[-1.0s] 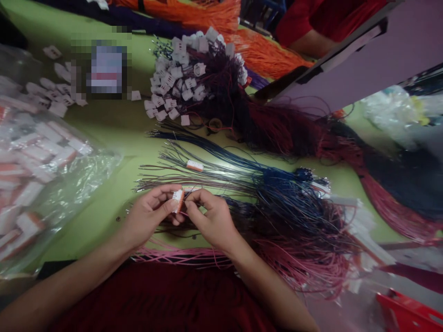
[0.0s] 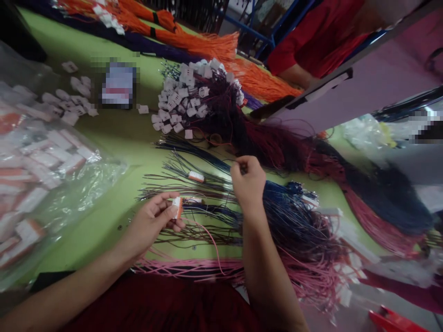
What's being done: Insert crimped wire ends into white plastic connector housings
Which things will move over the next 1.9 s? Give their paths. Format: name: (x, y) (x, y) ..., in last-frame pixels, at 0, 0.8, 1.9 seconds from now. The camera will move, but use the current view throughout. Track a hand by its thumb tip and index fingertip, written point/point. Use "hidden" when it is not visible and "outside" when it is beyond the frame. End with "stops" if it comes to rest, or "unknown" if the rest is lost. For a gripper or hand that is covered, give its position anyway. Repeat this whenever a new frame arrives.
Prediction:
pink crimped wire: (210, 235) (193, 223) (191, 226)
dark crimped wire: (195, 207) (191, 210) (190, 216)
blue crimped wire: (232, 161) (195, 213) (191, 212)
left hand: (181, 204)/(179, 196) (184, 207)/(182, 197) (186, 212)/(184, 202)
right hand: (237, 164)/(234, 163) (200, 214)/(194, 218) (196, 216)/(194, 223)

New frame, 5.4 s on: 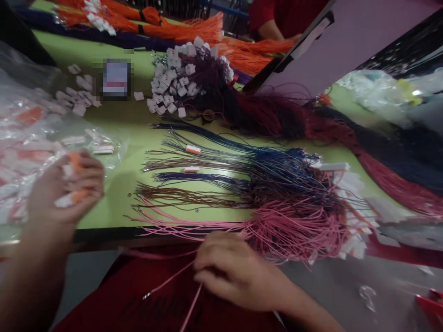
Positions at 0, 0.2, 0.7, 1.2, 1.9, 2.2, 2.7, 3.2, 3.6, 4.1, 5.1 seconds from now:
white and orange connector housing: (73, 165) (151, 182) (174, 199) (178, 197) (176, 200) (178, 203) (177, 206) (170, 208) (172, 211) (174, 206) (181, 202)
spare white and orange connector housings: (69, 199) (134, 227) (152, 240) (156, 239) (154, 242) (159, 243) (160, 248) (148, 248) (145, 252) (148, 247) (157, 239)
pink crimped wire: (173, 278) (180, 223) (196, 202) (193, 204) (186, 214) (185, 212) (184, 217) (198, 224) (199, 227) (186, 220) (194, 213)
brown crimped wire: hidden hidden hidden hidden hidden hidden hidden (200, 195) (198, 195) (180, 203) (190, 195)
left hand: (98, 164)/(96, 160) (151, 178)/(155, 178) (179, 197)/(178, 203) (179, 193)/(176, 191) (179, 202)/(175, 191) (180, 205)/(173, 195) (180, 209)/(172, 200) (171, 209)/(166, 201) (172, 213)/(171, 203) (179, 207)/(175, 198) (183, 201)/(182, 192)
right hand: (198, 270)/(194, 275) (188, 228)/(185, 235) (196, 200)/(196, 207) (199, 205)/(195, 205) (191, 212)/(188, 220) (188, 213)/(188, 221) (185, 216)/(188, 223) (204, 192)/(202, 196) (201, 192)/(199, 197) (182, 205)/(177, 210) (195, 194)/(193, 202)

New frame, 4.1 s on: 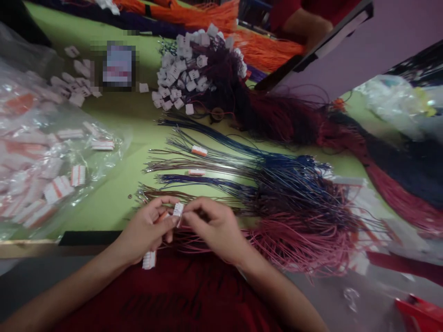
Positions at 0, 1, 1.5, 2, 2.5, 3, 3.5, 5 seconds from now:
white and orange connector housing: (178, 213) (185, 208) (186, 208) (185, 208) (185, 206) (188, 204) (183, 200) (190, 204)
spare white and orange connector housings: (149, 259) (158, 250) (161, 247) (160, 247) (157, 244) (159, 244) (155, 239) (161, 243)
pink crimped wire: (190, 230) (198, 222) (198, 221) (199, 221) (203, 222) (208, 224) (195, 212) (201, 218)
brown crimped wire: (186, 213) (195, 202) (194, 204) (194, 204) (203, 210) (207, 210) (194, 204) hidden
purple crimped wire: hidden hidden hidden hidden (226, 183) (223, 185) (195, 194) (199, 199)
left hand: (183, 216)/(179, 203) (188, 210)/(186, 196) (188, 209)/(187, 197) (187, 209)/(186, 198) (186, 207)/(186, 196) (189, 205)/(186, 189) (183, 198)/(185, 188) (192, 201)/(191, 190)
right hand: (187, 216)/(182, 221) (201, 202)/(199, 210) (197, 202)/(199, 208) (196, 201)/(197, 207) (230, 185)/(225, 189) (221, 193)/(213, 195) (203, 195)/(198, 198) (204, 197)/(202, 203)

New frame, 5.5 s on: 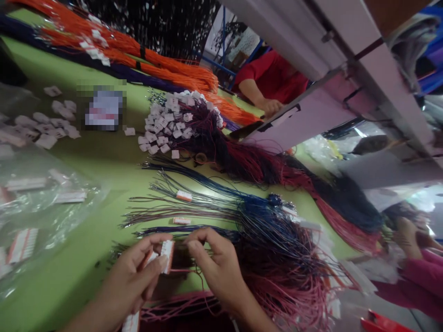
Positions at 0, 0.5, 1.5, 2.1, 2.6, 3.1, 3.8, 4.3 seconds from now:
dark crimped wire: hidden hidden (202, 208) (219, 205) (220, 204) (223, 205) (218, 203) (217, 203)
right hand: (192, 241)/(191, 251) (204, 313)/(207, 328) (207, 210)/(203, 213) (224, 209)/(218, 208) (225, 207)/(218, 208) (228, 206)/(223, 207) (222, 206)/(219, 207) (222, 205)/(216, 206)

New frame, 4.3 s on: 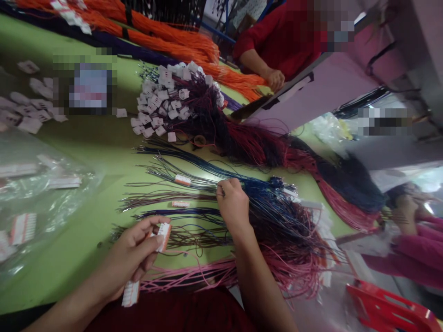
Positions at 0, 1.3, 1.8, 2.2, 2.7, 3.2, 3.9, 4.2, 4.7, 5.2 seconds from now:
white and orange connector housing: (163, 236) (165, 228) (166, 229) (164, 229) (165, 229) (160, 225) (163, 226) (164, 227) (167, 229) (168, 230)
spare white and orange connector housings: (131, 292) (129, 287) (131, 288) (135, 283) (136, 283) (134, 280) (135, 281) (135, 284) stops
pink crimped wire: (179, 254) (179, 242) (177, 245) (174, 242) (176, 243) (179, 236) (180, 237) (180, 239) (179, 243) (179, 244)
dark crimped wire: (217, 186) (181, 226) (181, 228) (175, 227) (175, 224) (187, 216) (187, 225) (187, 228) (184, 230) (182, 231)
left hand: (164, 233)/(166, 222) (166, 228)/(167, 213) (168, 229)/(168, 213) (166, 229)/(165, 213) (167, 229)/(167, 213) (162, 224)/(161, 210) (164, 227)/(163, 212) (167, 227)/(165, 212) (169, 227)/(170, 213) (172, 227)/(170, 215)
right hand: (222, 188)/(216, 189) (188, 226)/(181, 230) (187, 229)/(183, 239) (180, 229)/(176, 237) (177, 227)/(175, 236) (202, 221)/(197, 218) (193, 227)/(188, 229) (195, 227)/(191, 234) (192, 228)/(187, 237) (188, 230)/(184, 236)

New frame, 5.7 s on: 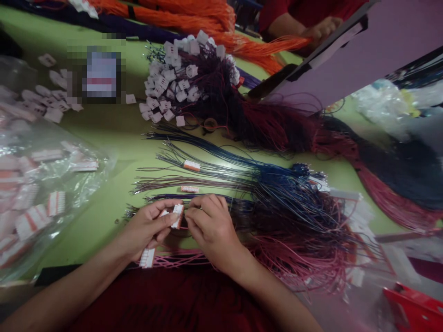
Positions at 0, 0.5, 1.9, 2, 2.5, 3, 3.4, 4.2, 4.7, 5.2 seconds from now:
pink crimped wire: (186, 229) (185, 226) (194, 225) (188, 223) (189, 221) (186, 224) (186, 222) (186, 226) (185, 225) (186, 230)
blue crimped wire: hidden hidden (216, 157) (178, 206) (191, 212) (190, 214) (190, 213) (184, 214) stops
left hand: (181, 212)/(181, 203) (178, 208)/(176, 200) (174, 206)/(175, 197) (175, 205)/(174, 196) (174, 206)/(174, 196) (175, 209)/(175, 197) (175, 209)/(175, 197) (177, 212)/(177, 200) (177, 211)/(177, 199) (177, 216)/(174, 203)
right hand: (189, 213)/(184, 219) (190, 204)/(187, 212) (216, 168)/(211, 167) (190, 201)/(184, 202) (198, 214)/(192, 217) (196, 213)/(193, 221) (197, 213)/(193, 221) (188, 214)/(184, 223) (188, 213)/(184, 223) (178, 230)/(181, 207)

